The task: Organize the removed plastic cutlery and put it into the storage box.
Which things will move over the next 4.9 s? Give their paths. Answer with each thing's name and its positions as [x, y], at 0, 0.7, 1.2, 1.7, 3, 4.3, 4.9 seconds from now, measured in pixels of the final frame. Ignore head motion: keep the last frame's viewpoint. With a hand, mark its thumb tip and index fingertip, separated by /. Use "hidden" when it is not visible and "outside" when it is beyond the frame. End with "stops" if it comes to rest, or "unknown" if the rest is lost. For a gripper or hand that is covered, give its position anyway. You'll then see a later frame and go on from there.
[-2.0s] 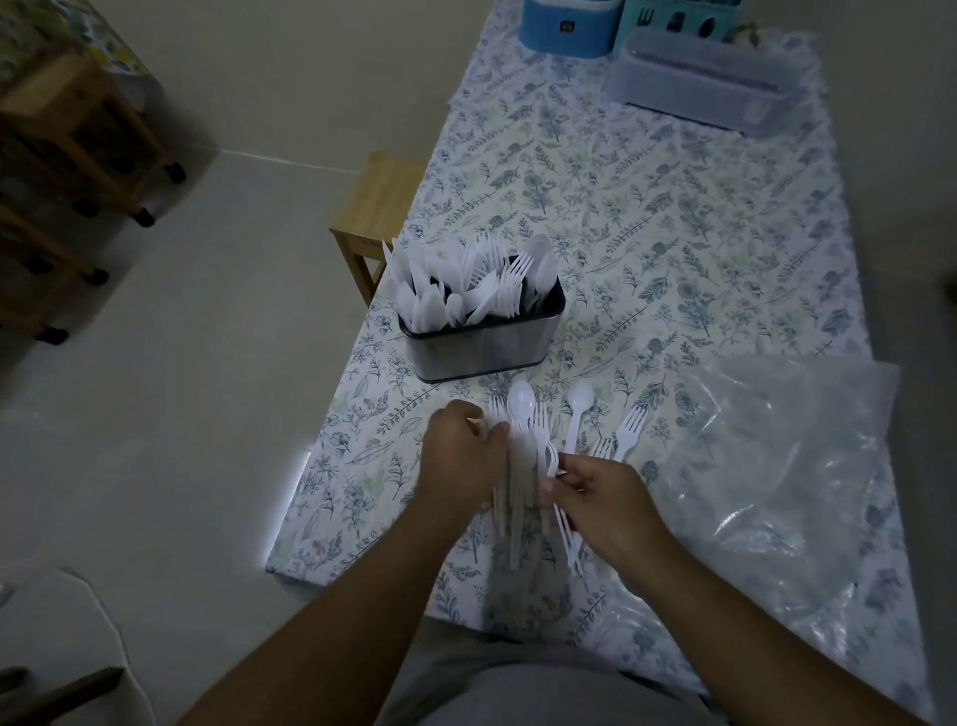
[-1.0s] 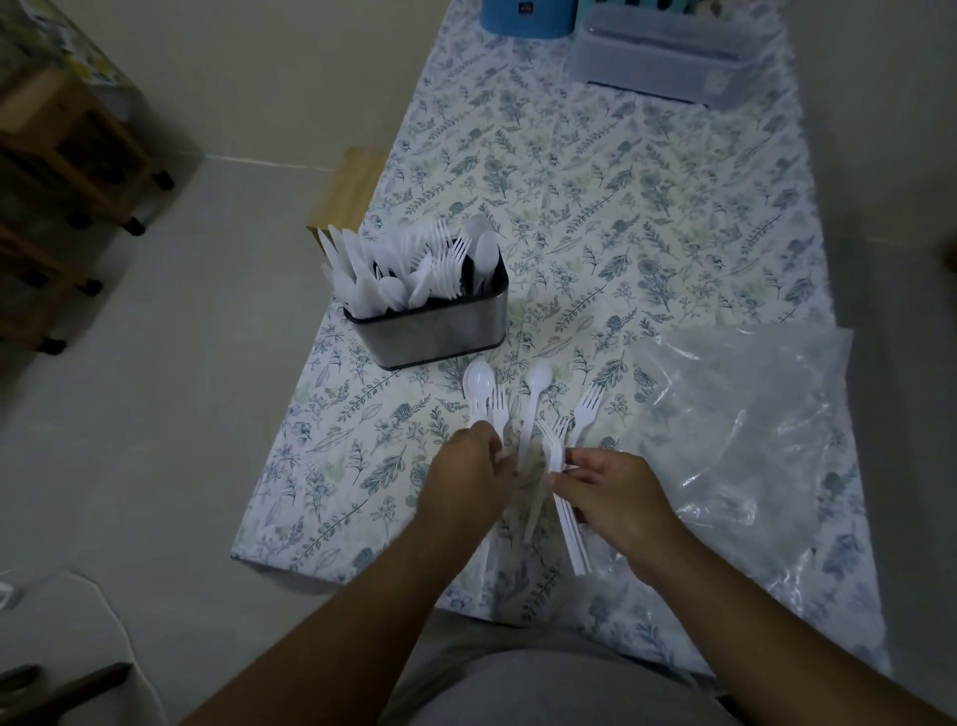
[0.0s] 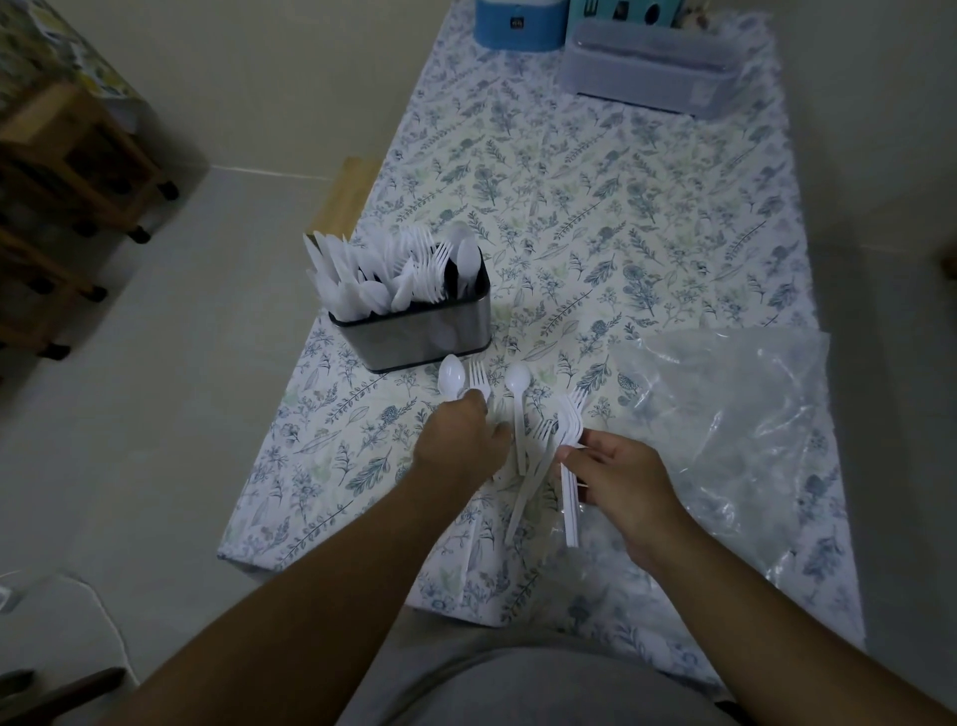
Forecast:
bunch of white plastic forks: [568, 473] [565, 455] [589, 492] [587, 478] [585, 435] [418, 212] [429, 234]
white plastic fork: [480, 388] [543, 460] hidden hidden hidden hidden hidden
white plastic fork: [528, 476] [528, 476] [541, 441] [562, 445] hidden hidden hidden
left hand: [498, 422]/[479, 411] [548, 472]/[552, 439] [546, 445]/[530, 435] [548, 432]/[555, 427] [561, 436]/[573, 416] [394, 216]/[398, 181] [412, 245]/[410, 220]
right hand: [560, 450]/[554, 436] [555, 451]/[556, 432] [579, 478]/[569, 472] [582, 457]/[560, 444] [579, 444]/[596, 390] [411, 214]/[397, 173] [432, 237]/[416, 210]

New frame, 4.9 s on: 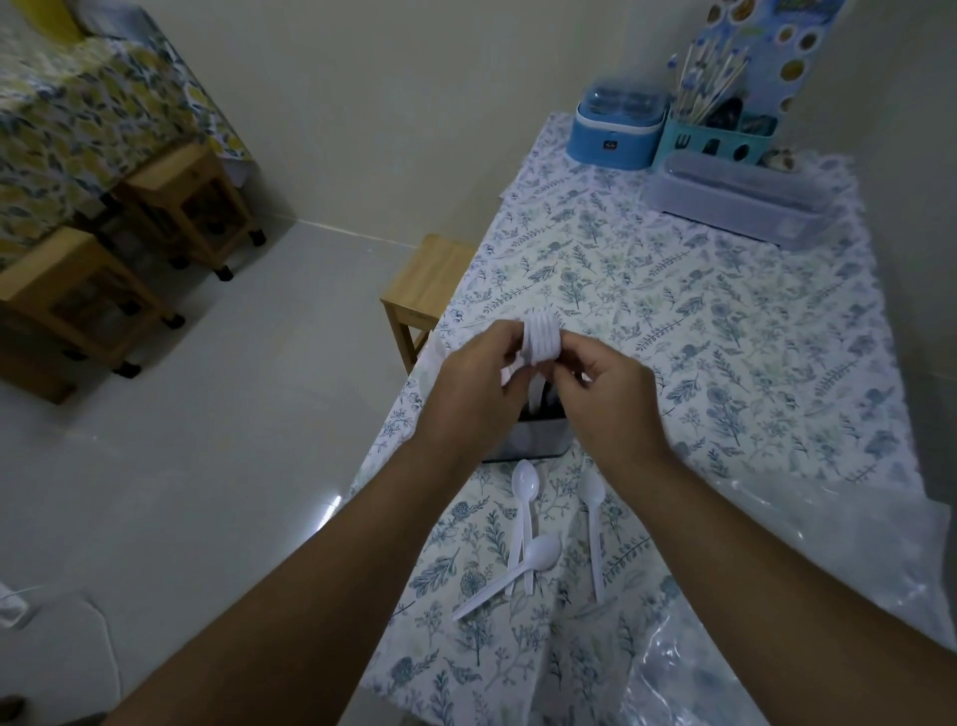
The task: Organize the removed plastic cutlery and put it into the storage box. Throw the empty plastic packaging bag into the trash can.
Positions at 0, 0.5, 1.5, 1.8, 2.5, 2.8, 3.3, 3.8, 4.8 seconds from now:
bunch of white plastic forks: [540, 350] [536, 386] [538, 391] [538, 391] [538, 391] [538, 391] [538, 391] hidden hidden
white plastic spoon: [594, 527] [594, 527] [594, 527] [594, 527] [602, 521] [659, 601] hidden hidden hidden
stacked white plastic spoons: [523, 513] [523, 513] [519, 517] [578, 546] hidden hidden hidden hidden hidden
white plastic spoon: [510, 576] [510, 576] [624, 590] [641, 592] [687, 616] [662, 596] [617, 517] [589, 350] hidden
clear plastic bag: [808, 599] [808, 599] [808, 599] [808, 599] [808, 599] [808, 599] [808, 599] [808, 599] [729, 668]
left hand: [530, 366]/[531, 341] [521, 411]/[525, 396] [508, 478]/[508, 497] [571, 512]/[575, 515] [602, 501]/[593, 487] [647, 563]/[676, 559] [620, 489]/[636, 480] [579, 345]/[586, 312] [709, 723]/[705, 656]
right hand: [552, 361]/[539, 335] [569, 409]/[567, 376] [620, 568]/[602, 550] [620, 552]/[611, 554] [684, 590]/[673, 562] [674, 557]/[650, 525] [621, 513]/[623, 471] [591, 363]/[599, 336] outside/[770, 691]

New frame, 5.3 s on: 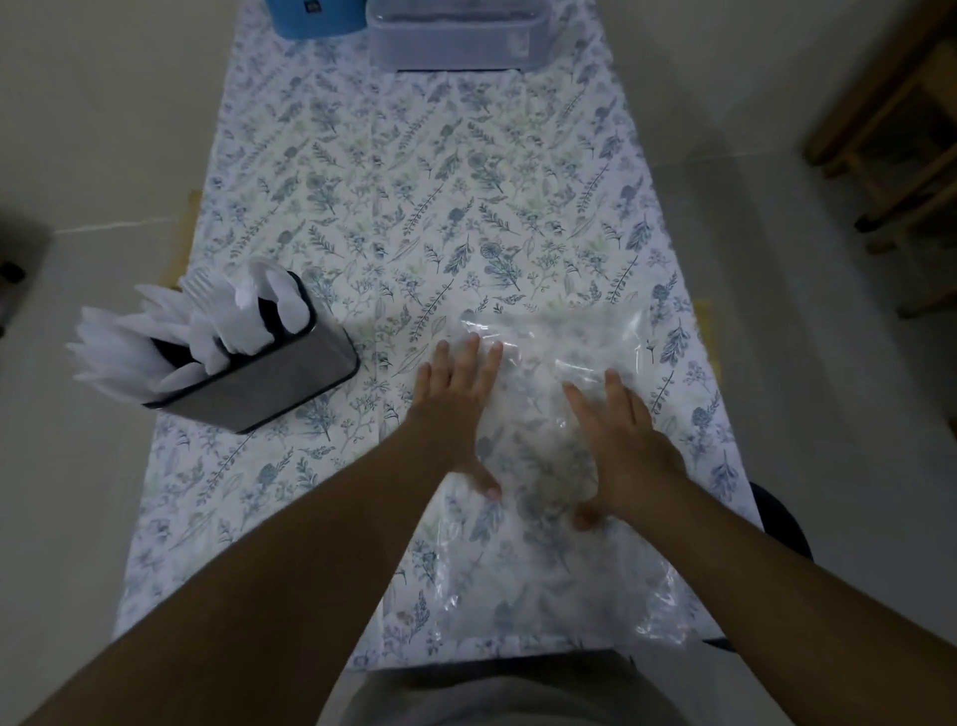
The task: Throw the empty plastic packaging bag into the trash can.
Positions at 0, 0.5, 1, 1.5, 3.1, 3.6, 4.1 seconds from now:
clear plastic bag: [550, 476] [554, 473] [557, 488] [545, 555] [688, 496] [848, 569] [781, 560]
left hand: [502, 493]/[489, 341] [492, 401]/[490, 392] [435, 379]/[461, 406] [460, 521]/[451, 470] [730, 525]/[716, 471] [851, 585]/[842, 593] [775, 549]/[760, 527]
right hand: [582, 507]/[570, 377] [613, 416]/[616, 397] [685, 401]/[654, 424] [614, 503]/[627, 465] [778, 552]/[770, 524] [909, 664]/[903, 626] [788, 581]/[782, 572]

